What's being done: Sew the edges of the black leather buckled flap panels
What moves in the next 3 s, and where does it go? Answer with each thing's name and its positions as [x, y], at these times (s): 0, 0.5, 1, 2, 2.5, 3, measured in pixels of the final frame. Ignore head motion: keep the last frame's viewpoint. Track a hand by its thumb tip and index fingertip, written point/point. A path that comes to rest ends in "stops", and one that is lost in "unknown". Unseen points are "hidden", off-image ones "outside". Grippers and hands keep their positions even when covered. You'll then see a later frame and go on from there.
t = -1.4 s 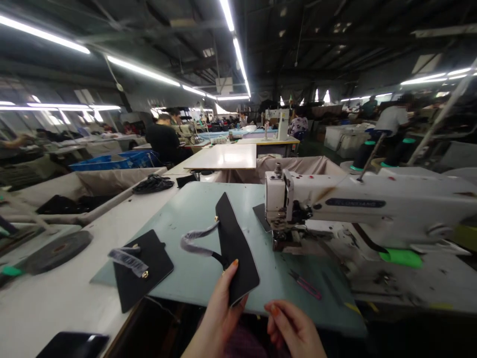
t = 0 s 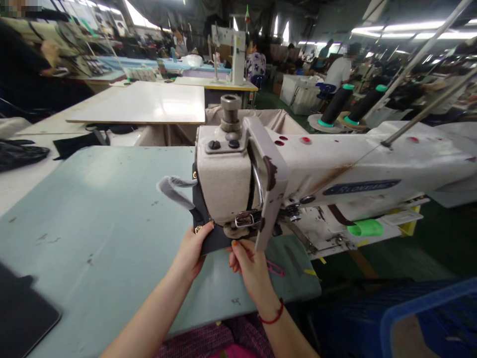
black leather flap panel with gold buckles and wrapped handle: [206, 219] [211, 225] [207, 230] [201, 219] [196, 216] [187, 234]
left hand: [217, 221]/[217, 220] [216, 235]/[217, 233] [215, 235]/[216, 239] [213, 227]/[213, 231] [212, 232]/[211, 238] [217, 250]/[216, 244]
right hand: [233, 240]/[228, 256] [233, 240]/[229, 257] [229, 242]/[224, 264] [224, 232]/[213, 252] [225, 234]/[217, 257] [231, 235]/[233, 262]

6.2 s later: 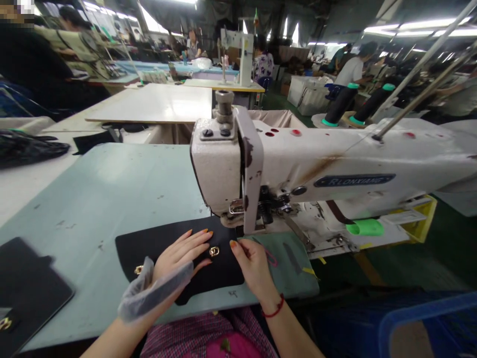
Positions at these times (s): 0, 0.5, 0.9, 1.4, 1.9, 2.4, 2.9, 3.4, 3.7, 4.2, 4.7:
black leather flap panel with gold buckles and wrapped handle: [181, 259] [180, 247] [179, 252] [178, 250] [172, 244] [173, 247] [174, 252] [188, 239] [184, 238] stops
left hand: [204, 260]/[210, 248] [207, 245]/[207, 233] [205, 243]/[206, 226] [204, 241]/[206, 223] [204, 242]/[205, 228] [209, 243]/[207, 227] [205, 225]/[205, 220] [201, 224]/[191, 229] [217, 255]/[220, 262] [223, 234]/[214, 254] [224, 231]/[219, 247]
right hand: [232, 242]/[240, 260] [232, 241]/[241, 261] [232, 255]/[229, 272] [232, 253]/[228, 277] [231, 255]/[231, 276] [231, 253]/[233, 275] [230, 236]/[231, 260] [228, 227]/[231, 248] [228, 226]/[229, 248] [231, 233]/[230, 248] [230, 228]/[230, 246]

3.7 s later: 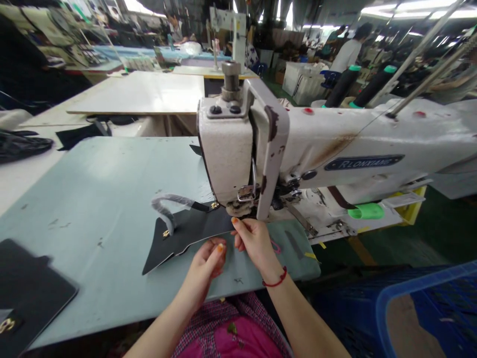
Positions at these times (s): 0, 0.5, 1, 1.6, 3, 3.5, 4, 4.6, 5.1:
black leather flap panel with gold buckles and wrapped handle: [188, 231] [188, 229] [187, 231] [182, 229] [182, 246] [190, 278] [228, 295] [225, 262] [234, 289]
left hand: [223, 245]/[226, 251] [227, 224]/[219, 244] [228, 221]/[224, 237] [228, 216]/[223, 229] unknown
right hand: [232, 217]/[234, 238] [236, 223]/[235, 238] [234, 219]/[235, 236] [233, 233]/[229, 245] [221, 218]/[213, 228] [220, 223]/[219, 237] [227, 228]/[227, 241] [238, 249]/[244, 264] [240, 273]/[238, 262]

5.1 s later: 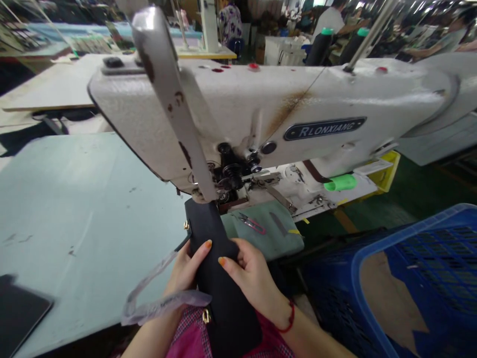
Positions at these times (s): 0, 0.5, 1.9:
black leather flap panel with gold buckles and wrapped handle: [218, 273] [217, 274] [210, 249]
left hand: [212, 240]/[208, 231] [211, 241]/[208, 233] [206, 209]/[204, 206]
right hand: [222, 258]/[221, 247] [224, 253]/[223, 264] [213, 218]/[213, 230]

